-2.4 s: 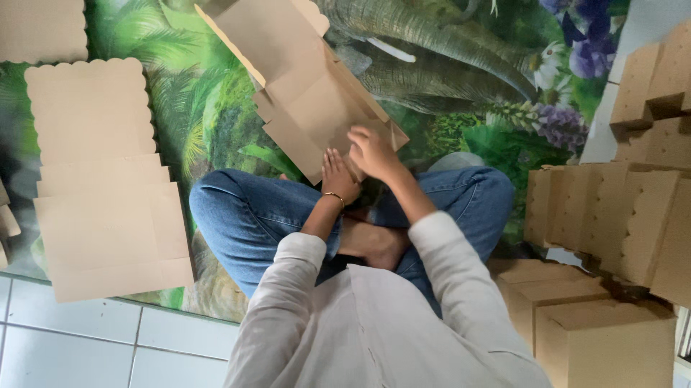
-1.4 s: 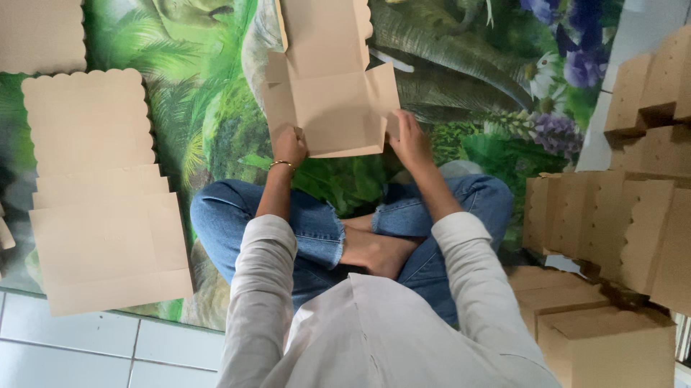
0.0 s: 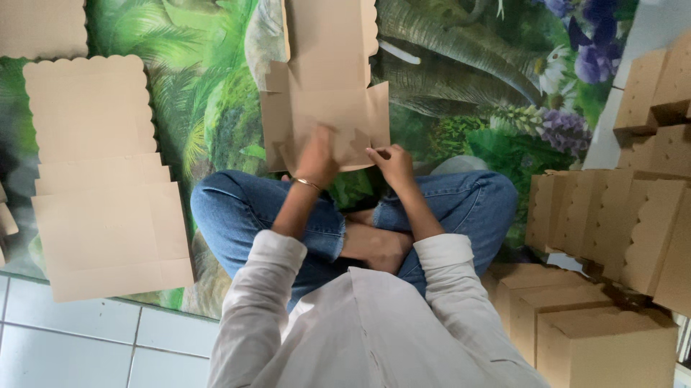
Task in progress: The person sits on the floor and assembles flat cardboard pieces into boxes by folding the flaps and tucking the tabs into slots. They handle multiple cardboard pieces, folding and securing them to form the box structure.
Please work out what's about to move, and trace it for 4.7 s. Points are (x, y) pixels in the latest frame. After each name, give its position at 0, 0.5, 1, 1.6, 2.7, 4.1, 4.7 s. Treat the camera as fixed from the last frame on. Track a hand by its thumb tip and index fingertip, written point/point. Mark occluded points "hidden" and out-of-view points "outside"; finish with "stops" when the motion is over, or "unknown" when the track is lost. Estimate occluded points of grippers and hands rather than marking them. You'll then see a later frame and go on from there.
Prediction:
left hand: (328, 152)/(327, 132) (360, 163)/(359, 160) (358, 159)/(353, 158) (354, 160)/(351, 159) (351, 159)/(352, 158) (360, 162)/(358, 158) (367, 160)/(364, 156)
right hand: (366, 150)/(374, 152) (365, 160)/(373, 157) (361, 157)/(361, 162) (362, 161)/(361, 162) (361, 161)/(360, 162) (369, 161)/(370, 164) (373, 160)/(374, 162)

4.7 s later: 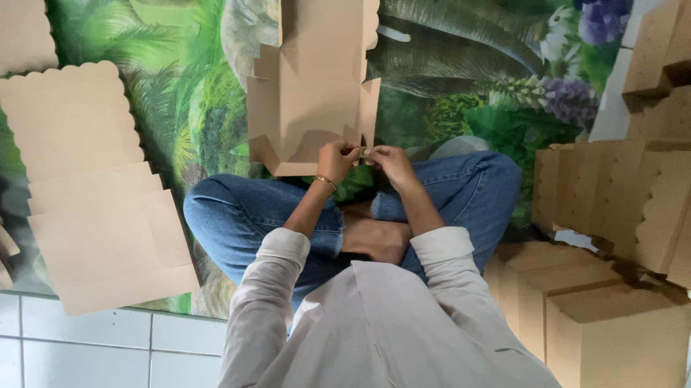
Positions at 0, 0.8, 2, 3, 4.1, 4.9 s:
brown cardboard box with scalloped lid: (318, 82) (322, 82) (340, 85) (357, 81) stops
left hand: (359, 151)/(356, 147) (368, 152)/(364, 148) (297, 161)/(294, 163) (323, 158)/(313, 156) (332, 161)/(328, 161) (344, 161)/(327, 161)
right hand: (365, 152)/(366, 154) (371, 151)/(371, 150) (307, 193)/(320, 179) (335, 164)/(341, 173) (339, 167)/(343, 168) (344, 153)/(340, 153)

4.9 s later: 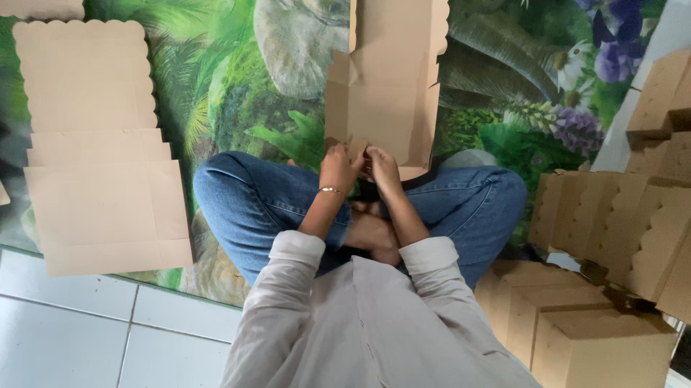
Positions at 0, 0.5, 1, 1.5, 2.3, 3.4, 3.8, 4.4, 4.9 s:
brown cardboard box with scalloped lid: (388, 82) (389, 83) (390, 83) (392, 82) (394, 83) (392, 84) (394, 84) (399, 84) (405, 84)
left hand: (362, 156)/(345, 154) (347, 168)/(345, 167) (351, 168)/(342, 161) (347, 165)/(343, 161) (347, 161)/(344, 156) (343, 170)/(340, 170) (347, 166)/(343, 167) (352, 168)/(347, 168) (351, 158)/(352, 160)
right hand: (363, 148)/(358, 148) (365, 151)/(359, 148) (361, 153)/(355, 149) (360, 153)/(356, 149) (362, 154)/(359, 149) (360, 157)/(356, 149) (360, 162)/(353, 153) (359, 159)/(354, 152) (355, 157)/(357, 151)

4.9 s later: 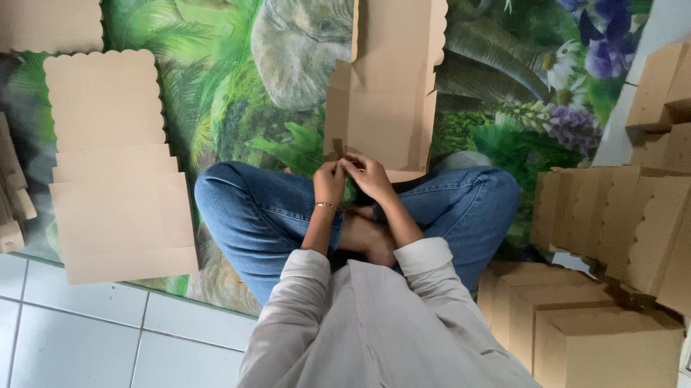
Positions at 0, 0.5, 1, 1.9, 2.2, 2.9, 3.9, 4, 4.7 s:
left hand: (342, 162)/(344, 165) (338, 156)/(330, 152) (355, 158)/(354, 155) (354, 157)/(355, 153) (357, 158)/(356, 154) (361, 152)/(355, 153) (354, 155)/(351, 155) stops
right hand: (342, 159)/(346, 155) (362, 157)/(362, 161) (362, 160)/(361, 163) (360, 158)/(360, 156) (362, 158)/(361, 155) (357, 158)/(360, 158) (364, 155)/(364, 155) stops

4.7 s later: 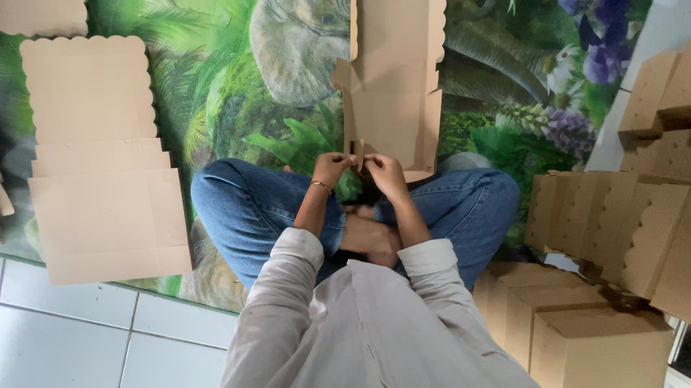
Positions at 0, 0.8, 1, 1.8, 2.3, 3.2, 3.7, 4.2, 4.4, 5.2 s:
brown cardboard box with scalloped lid: (392, 89) (390, 89) (391, 88) (394, 90) (394, 89) (386, 89) (380, 91) (376, 90) (373, 91) (377, 83)
left hand: (356, 159)/(352, 158) (354, 164)/(350, 166) (356, 162)/(352, 162) (351, 159)/(348, 157) (352, 160)/(348, 157) (347, 153)/(338, 131) (343, 175)/(326, 148) (333, 174)/(328, 175) (334, 177)/(328, 177) (342, 79)/(343, 84)
right hand: (367, 159)/(362, 156) (361, 165)/(363, 159) (360, 163)/(359, 159) (357, 163)/(358, 159) (353, 164)/(355, 159) (343, 170)/(339, 162) (338, 169)/(337, 166) (354, 167)/(353, 164) (352, 165)/(352, 162) (393, 87)/(400, 85)

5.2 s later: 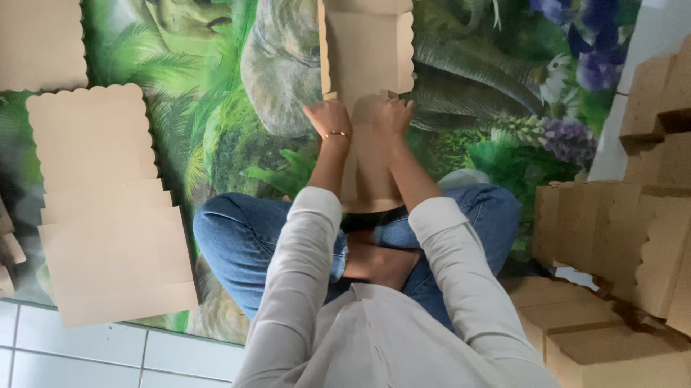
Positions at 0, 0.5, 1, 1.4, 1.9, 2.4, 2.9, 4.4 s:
brown cardboard box with scalloped lid: (367, 110) (369, 147) (371, 129) (358, 132) (354, 121) stops
left hand: (332, 110)/(334, 114) (325, 159)/(319, 155) (333, 161)/(310, 149) (320, 142)/(326, 146) (310, 116)/(305, 106) (403, 150)/(390, 144) (389, 145)/(389, 143) (387, 147)/(382, 149)
right hand: (384, 113)/(390, 110) (400, 156)/(405, 155) (391, 127)/(397, 129) (382, 123)/(393, 128) (384, 113)/(386, 119) (379, 127)/(379, 133) (398, 155)/(401, 151) (392, 147)/(393, 150)

